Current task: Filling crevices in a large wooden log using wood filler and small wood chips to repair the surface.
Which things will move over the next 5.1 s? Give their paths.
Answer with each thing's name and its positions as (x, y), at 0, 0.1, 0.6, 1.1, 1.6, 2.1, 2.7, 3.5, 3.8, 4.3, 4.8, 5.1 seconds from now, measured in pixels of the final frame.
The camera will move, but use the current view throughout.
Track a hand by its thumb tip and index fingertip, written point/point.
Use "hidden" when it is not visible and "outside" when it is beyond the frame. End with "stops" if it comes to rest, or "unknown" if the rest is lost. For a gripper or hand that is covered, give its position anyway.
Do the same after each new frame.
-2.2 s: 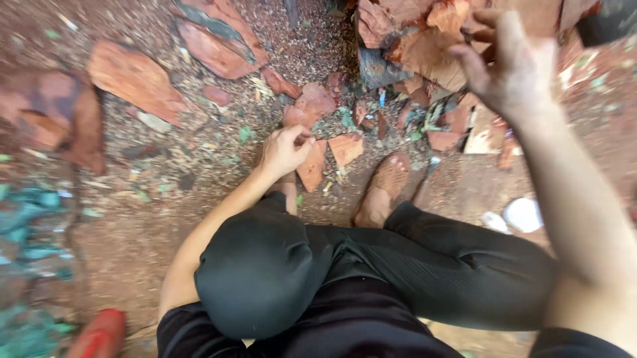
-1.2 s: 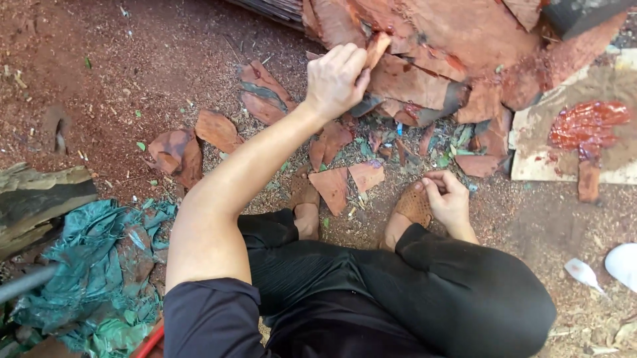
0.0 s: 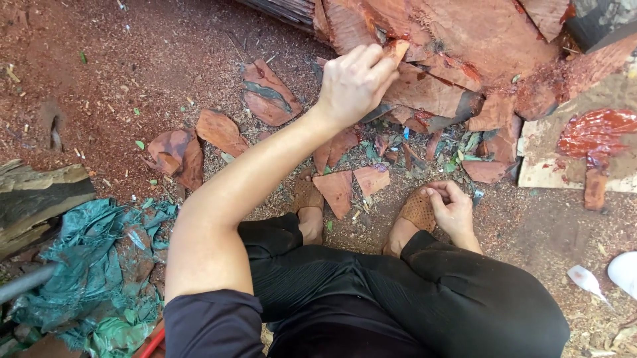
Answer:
light orange wood chip: (397, 52) (393, 53) (396, 66) (381, 64) (386, 63) (391, 63) (392, 62) (406, 65) (400, 56) (393, 64) (401, 65) (401, 67)
left hand: (395, 69)/(393, 50) (392, 78)/(379, 56) (345, 197)/(338, 189) (354, 174)/(359, 151) (380, 142)/(382, 95) (377, 144)/(387, 96) (382, 145)/(390, 96) (381, 146)/(384, 97) (382, 143)/(383, 97) (377, 145)/(385, 97) (386, 143)/(383, 100) (386, 141)/(389, 99)
right hand: (432, 193)/(432, 186) (439, 187)/(440, 182) (402, 91)/(393, 78) (383, 63)/(385, 75) (384, 66)/(388, 77) (393, 78)/(391, 75) (399, 77)/(392, 72) (411, 60)/(409, 69) (410, 50)/(399, 41) (380, 71)/(391, 64) (400, 62)/(399, 65) (401, 72)/(390, 69)

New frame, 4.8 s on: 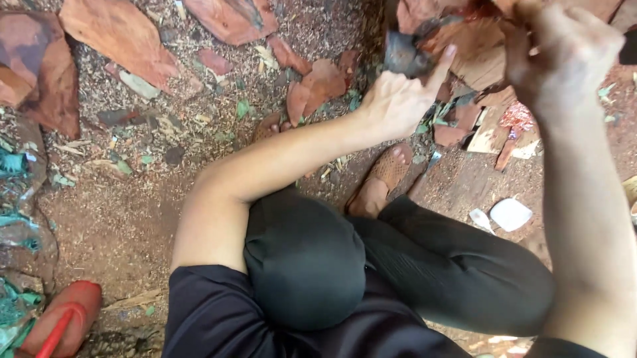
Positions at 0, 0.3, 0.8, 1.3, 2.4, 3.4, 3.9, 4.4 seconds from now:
light orange wood chip: (507, 7) (512, 11) (522, 19) (527, 5) outside (505, 2) outside outside
brown wood chip with dark edge: hidden hidden hidden hidden hidden hidden (436, 121) (421, 118)
left hand: (414, 96)/(444, 42) (408, 91)/(443, 40) (405, 95)/(443, 39) (409, 95)/(445, 37) (413, 90)/(445, 30) (459, 58)/(458, 48) (538, 25)/(534, 15) (514, 20)/(513, 10)
right hand: (519, 3)/(523, 10) (522, 21)/(514, 12) (551, 11)/outside (541, 15)/(552, 37) (509, 9)/(504, 12) (505, 87)/(508, 63) (432, 149)/(432, 143) (421, 149)/(419, 138)

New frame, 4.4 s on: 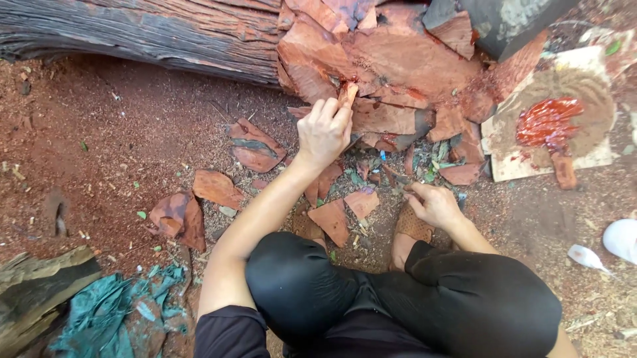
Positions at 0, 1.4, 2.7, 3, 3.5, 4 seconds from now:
brown wood chip with dark edge: (397, 176) outside (396, 56) (422, 32) (427, 53) (405, 160)
left hand: (350, 108)/(347, 105) (318, 219)/(318, 220) (316, 216)/(315, 219) (316, 215)/(315, 219) (315, 215)/(314, 218) (336, 164)/(326, 164)
right hand: (411, 199)/(408, 191) outside (404, 62)/(408, 42) (431, 43)/(441, 23) (425, 49)/(426, 28) (411, 168)/(410, 147)

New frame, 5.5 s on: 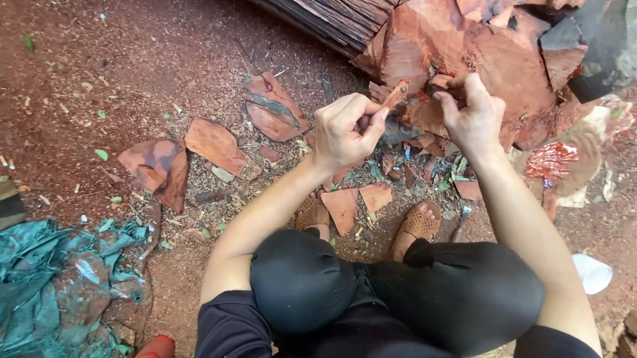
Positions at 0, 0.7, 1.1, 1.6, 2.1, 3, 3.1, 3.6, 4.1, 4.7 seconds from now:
light orange wood chip: (394, 96) (384, 93) (394, 103) (387, 104) (382, 102) (381, 107) (382, 105) (380, 107) stops
brown wood chip with dark edge: (441, 84) (432, 79) (437, 83) (454, 84) (458, 79) (431, 90) (428, 90) (447, 78) (452, 83) (437, 70)
left hand: (385, 106)/(379, 117) (364, 109)/(361, 121) (387, 116)/(383, 125) (371, 116)/(367, 127) (364, 116)/(358, 127) (363, 119)/(357, 130) (364, 119)/(358, 131) (363, 116)/(360, 127) (361, 117)/(358, 128) (358, 120)/(353, 130)
right hand: (437, 92)/(450, 84) (443, 83)/(446, 81) (431, 89)/(443, 77) (473, 78)/(470, 82) (480, 72)/(475, 86) (447, 90)/(444, 78) (445, 92)/(440, 78) (464, 85)/(465, 90) (445, 86)/(463, 82) (436, 80)/(447, 77)

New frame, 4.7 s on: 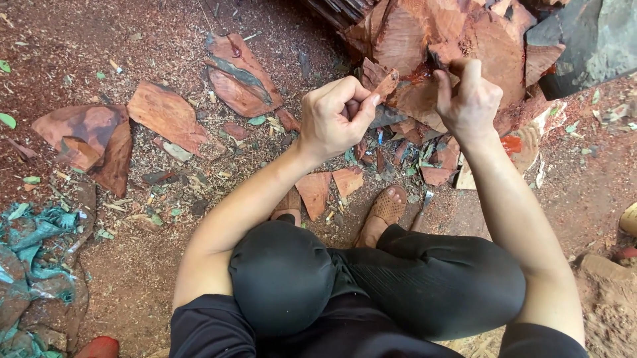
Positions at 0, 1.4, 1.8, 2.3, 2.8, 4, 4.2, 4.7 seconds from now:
light orange wood chip: (386, 86) (394, 88) (414, 93) (420, 94) (420, 99) (419, 97) (419, 101) (419, 104)
brown wood chip with dark edge: (445, 53) (439, 82) (442, 92) (441, 99) (450, 94) (443, 85) stops
left hand: (371, 97)/(364, 108) (380, 97)/(376, 106) (401, 102)/(395, 108) (406, 103)/(400, 106) (406, 108)/(399, 111) (404, 108)/(397, 112) stops
right hand: (441, 63)/(454, 61) (439, 92)/(450, 98) (443, 103)/(469, 91) (439, 114)/(447, 113) (452, 107)/(456, 107) (447, 106)/(445, 91) (446, 105)/(441, 96) (444, 98)/(440, 89)

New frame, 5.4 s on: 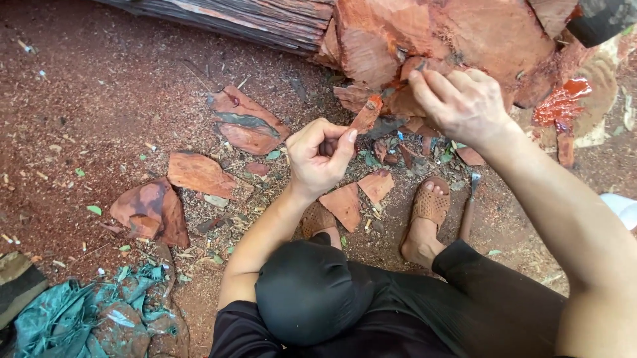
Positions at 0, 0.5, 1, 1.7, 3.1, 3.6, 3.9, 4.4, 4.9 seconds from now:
light orange wood chip: (365, 115) (365, 115) (363, 114) (367, 118) (320, 130) (283, 135) (287, 126) (309, 123) (339, 137)
brown wood chip with dark edge: (414, 69) (425, 70) (423, 68) (417, 71) hidden (453, 62) (453, 78) (441, 83) hidden
left hand: (352, 134)/(348, 141) (350, 133)/(347, 143) (350, 131)/(348, 136) (354, 134)/(350, 142) (308, 139)/(310, 139) (282, 148)/(282, 154) (284, 140)/(280, 144) (301, 139)/(295, 139) (320, 151)/(319, 150)
right hand: (416, 80)/(414, 70) (436, 72)/(444, 74) (426, 77)/(436, 66) (415, 77)/(423, 79) unknown

